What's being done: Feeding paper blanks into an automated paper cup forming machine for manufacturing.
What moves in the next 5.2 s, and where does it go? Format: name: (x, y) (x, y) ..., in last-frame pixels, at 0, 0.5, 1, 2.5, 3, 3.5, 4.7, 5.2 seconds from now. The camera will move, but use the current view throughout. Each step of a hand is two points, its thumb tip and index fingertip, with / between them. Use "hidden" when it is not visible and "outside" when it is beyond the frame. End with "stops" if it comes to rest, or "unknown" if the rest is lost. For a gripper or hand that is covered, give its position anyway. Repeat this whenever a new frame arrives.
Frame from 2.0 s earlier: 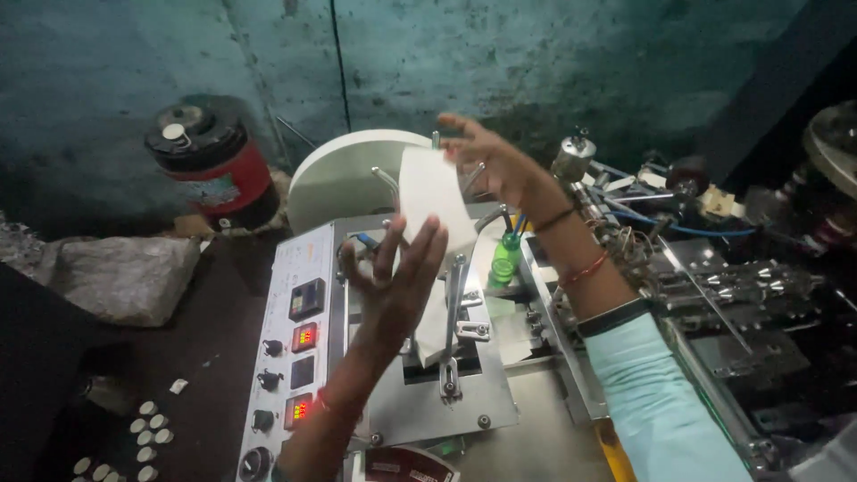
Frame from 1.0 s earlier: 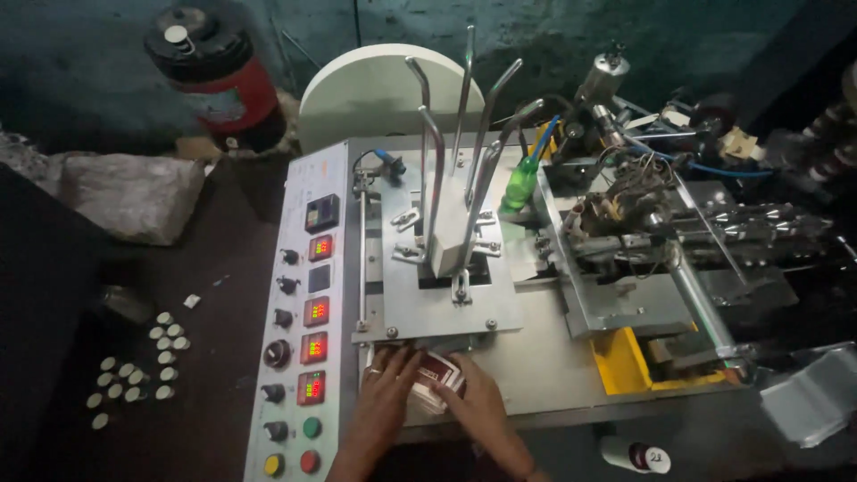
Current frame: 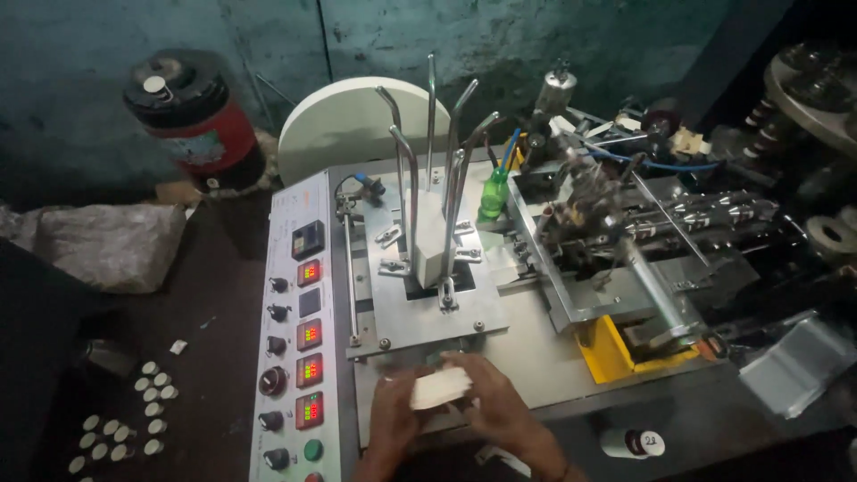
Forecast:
stack of red-printed paper cup blanks: (439, 388) (428, 381) (426, 378) (556, 424) (566, 417) (579, 407) (553, 433) (578, 453)
left hand: (437, 402)/(430, 375) (438, 400)/(419, 369) (436, 396)/(413, 363) (544, 411)/(523, 394) (558, 428)/(560, 390) (539, 379)/(567, 367) (541, 432)/(548, 383) (534, 422)/(524, 429)
right hand: (456, 403)/(443, 359) (438, 393)/(447, 303) (466, 407)/(465, 327) unknown

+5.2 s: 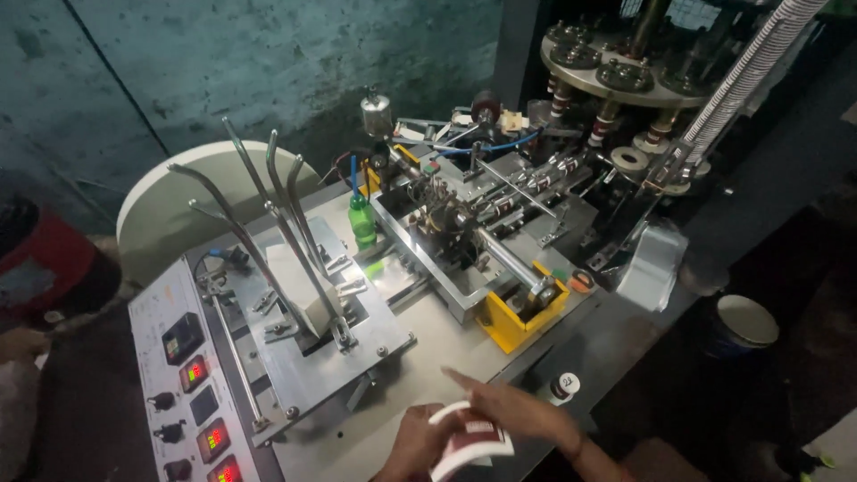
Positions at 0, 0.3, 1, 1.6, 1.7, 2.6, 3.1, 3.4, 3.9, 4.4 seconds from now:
stack of red-printed paper cup blanks: (469, 439) (466, 412) (397, 352) (371, 444) (369, 444) (345, 433) (375, 445) (338, 457) (364, 439) (373, 443)
left hand: (457, 420)/(454, 430) (428, 378)/(472, 390) (363, 346)/(386, 336) (373, 460)/(344, 423) (373, 459)/(346, 424) unknown
right hand: (465, 408)/(453, 387) (482, 370)/(444, 333) (474, 436)/(479, 381) (393, 450)/(378, 418) (392, 448)/(376, 418) (358, 446)/(330, 423) (400, 435)/(379, 417) (356, 459)/(328, 433) (388, 436)/(362, 412) (366, 446)/(362, 416)

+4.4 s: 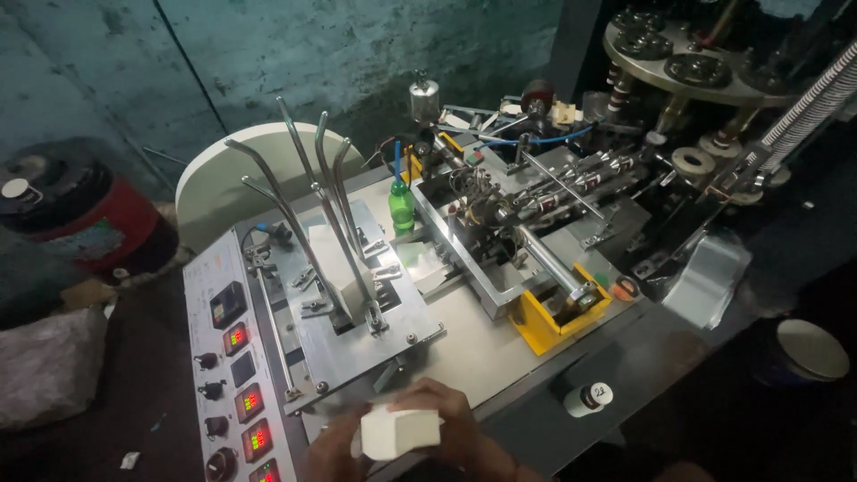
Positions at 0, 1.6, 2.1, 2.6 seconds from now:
stack of red-printed paper cup blanks: (399, 431) (316, 233) (330, 247) (330, 247)
left hand: (378, 440)/(365, 403) (312, 262)/(318, 242) (338, 289)/(331, 293) (428, 387)/(423, 385)

